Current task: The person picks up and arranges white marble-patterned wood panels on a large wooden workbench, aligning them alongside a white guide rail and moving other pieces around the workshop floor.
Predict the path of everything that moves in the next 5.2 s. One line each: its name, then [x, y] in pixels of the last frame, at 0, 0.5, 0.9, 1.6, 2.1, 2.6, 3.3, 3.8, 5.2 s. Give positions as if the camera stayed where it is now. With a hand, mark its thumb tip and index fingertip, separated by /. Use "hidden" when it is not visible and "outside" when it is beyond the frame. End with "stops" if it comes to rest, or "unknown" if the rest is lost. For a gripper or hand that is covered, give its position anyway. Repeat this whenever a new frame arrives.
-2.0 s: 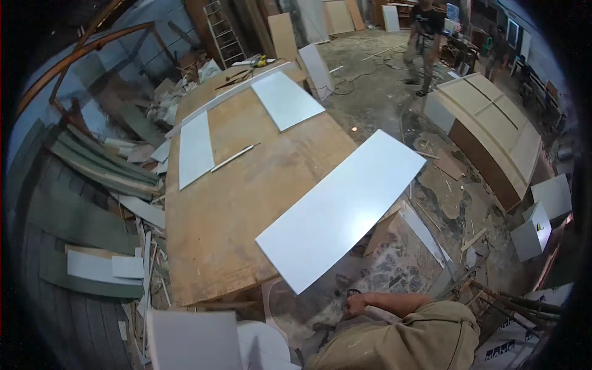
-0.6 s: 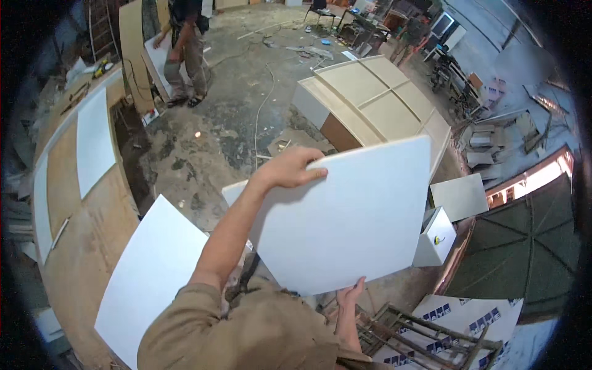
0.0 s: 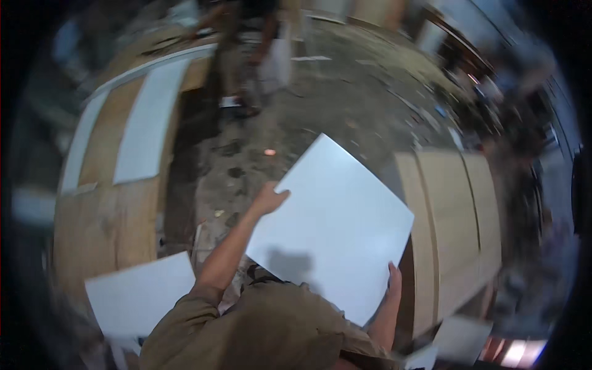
square white panel: [331, 225] [290, 143] [245, 115] [224, 95] [215, 98] [216, 97] [214, 100] [223, 100] [202, 107]
left hand: [288, 187]/[286, 181] [233, 141]/[225, 136] [194, 114]/[186, 120] [179, 115]/[171, 114] [168, 124]/[160, 122] [167, 111]/[161, 108] [179, 109]/[169, 108] [208, 145]/[206, 154] [217, 140]/[226, 149]
right hand: [390, 257]/[384, 254] [348, 135]/[341, 137] [302, 103]/[300, 105] [278, 86]/[280, 91] [266, 88]/[265, 91] [267, 90]/[267, 92] [271, 88]/[274, 92] [258, 67]/[265, 73] [245, 120]/[252, 118]

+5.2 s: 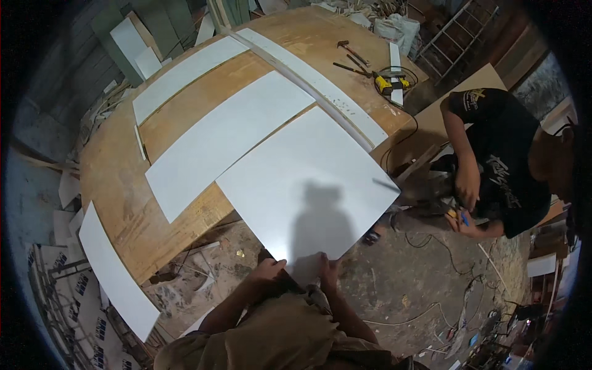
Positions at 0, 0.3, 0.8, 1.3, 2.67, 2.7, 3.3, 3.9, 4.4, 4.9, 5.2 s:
square white panel: [308, 190] [308, 190] [317, 207] [313, 217] [328, 212] [328, 213] [325, 217] [334, 223] [325, 220] [341, 215] [343, 216]
wide rectangular white panel: [224, 139] [224, 139] [237, 114] [260, 114] [132, 174] [136, 176] [184, 202] [221, 179] [229, 164] [204, 176] [226, 147]
left hand: [278, 251]/[278, 262] [232, 153]/[225, 149] [250, 105]/[237, 98] [251, 108]/[238, 98] [60, 284]/[62, 260] [75, 289]/[73, 262] [152, 241]/[162, 226] [203, 203]/[218, 201] [184, 236]/[177, 241] [184, 245]/[183, 238] [190, 222]/[191, 222]
right hand: [323, 254]/[336, 249] [327, 255]/[337, 254] [337, 280]/[345, 277] [335, 286]/[346, 284] [358, 269]/[350, 270] [360, 268]/[351, 269] [368, 267]/[354, 277] [378, 280]/[362, 287] [363, 279]/[352, 286] [375, 269]/[365, 277] [382, 277]/[368, 275]

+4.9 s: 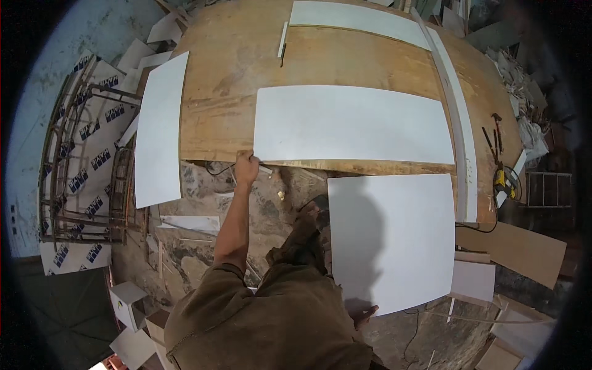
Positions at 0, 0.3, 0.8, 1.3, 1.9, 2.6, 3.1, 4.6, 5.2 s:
square white panel: [393, 240] [390, 241] [388, 217] [391, 209] [389, 215] [388, 215] [387, 214] [392, 203] [386, 210]
wide rectangular white panel: [353, 125] [374, 118] [364, 117] [359, 108] [370, 114] [379, 113] hidden [378, 111] [378, 110]
left hand: [252, 155]/[255, 147] [273, 139]/[272, 140] [262, 134]/[255, 134] [261, 128]/[253, 118] [392, 141]/[393, 117] [407, 126]/[407, 102] unknown
right hand: [380, 303]/[365, 301] [376, 312]/[366, 301] [367, 280]/[355, 276] [372, 273]/[359, 265] [361, 275]/[365, 275] [367, 275]/[377, 289] [365, 273]/[372, 286] [362, 274]/[368, 255] [360, 281]/[379, 269]

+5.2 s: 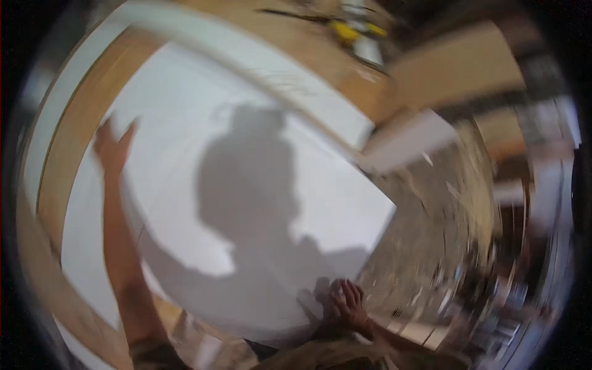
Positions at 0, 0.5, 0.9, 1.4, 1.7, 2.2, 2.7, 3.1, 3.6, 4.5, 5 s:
square white panel: [270, 227] [268, 231] [263, 223] [263, 221] [261, 219] [252, 211] [247, 214] [245, 214] [246, 212] [227, 198] [219, 191]
wide rectangular white panel: [143, 162] [131, 164] [140, 155] [138, 154] [138, 154] [133, 148] [128, 149] [127, 148] hidden hidden hidden
right hand: [328, 309]/[330, 291] [309, 309]/[326, 283] [327, 299]/[350, 287] [327, 299]/[346, 286] [323, 296]/[348, 288] [315, 292]/[340, 280] [312, 287]/[335, 278] [310, 288]/[331, 277] [309, 289]/[330, 279] [286, 276]/[318, 269] [276, 269]/[305, 257]

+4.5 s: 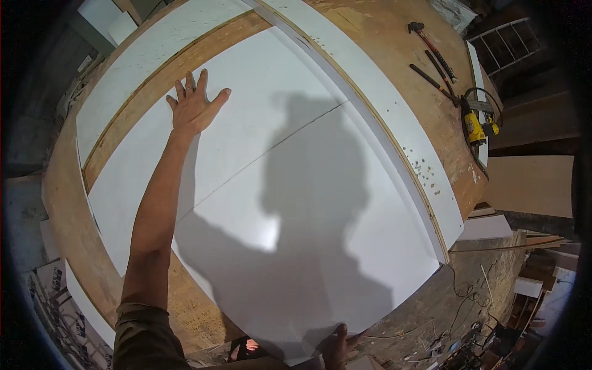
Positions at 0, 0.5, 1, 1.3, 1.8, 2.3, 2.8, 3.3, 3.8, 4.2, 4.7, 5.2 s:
square white panel: [310, 236] [305, 227] [301, 232] [303, 227] [303, 230] [298, 222] [291, 214] [287, 204] [280, 184] [286, 176] [259, 162] [252, 155]
wide rectangular white panel: hidden hidden [205, 124] hidden hidden hidden hidden [192, 107] [181, 97] [174, 90] [166, 82] [145, 89]
narrow white marbled panel: [148, 67] [148, 67] [148, 67] [148, 67] [148, 67] [148, 67] [148, 67] [148, 67] [144, 58] [142, 52] [140, 46] [130, 50]
right hand: [343, 324]/[365, 322] [340, 319]/[362, 312] [334, 316]/[372, 316] [335, 321]/[362, 313] [338, 321]/[359, 307] [332, 316]/[354, 305] [327, 309]/[349, 302] [326, 305]/[346, 299] [324, 294]/[340, 287] [330, 290]/[349, 286] [323, 272]/[344, 259] [311, 255]/[325, 232]

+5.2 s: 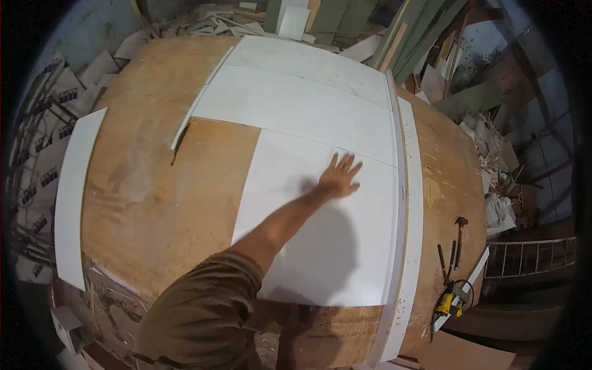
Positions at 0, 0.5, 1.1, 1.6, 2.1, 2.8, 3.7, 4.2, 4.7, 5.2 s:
square white panel: [319, 220] [311, 230] [297, 253] [297, 263] [253, 316] [178, 297] [152, 271] stops
left hand: [356, 182]/[358, 159] [337, 265]/[338, 238] [235, 302]/[215, 284] [212, 295]/[209, 293] [181, 318]/[178, 318] [110, 294]/[119, 287] [158, 332]/[171, 329] [264, 368]/outside [327, 271]/[326, 270] [327, 167]/[328, 166]
right hand: [295, 304]/[314, 298] [295, 309]/[303, 295] [350, 310]/[371, 303] [357, 302]/[370, 298] [320, 359]/[329, 354] [234, 349]/[240, 346] [264, 347]/[266, 344] [344, 320]/[341, 318] [361, 297]/[360, 291] [369, 199]/[376, 174]

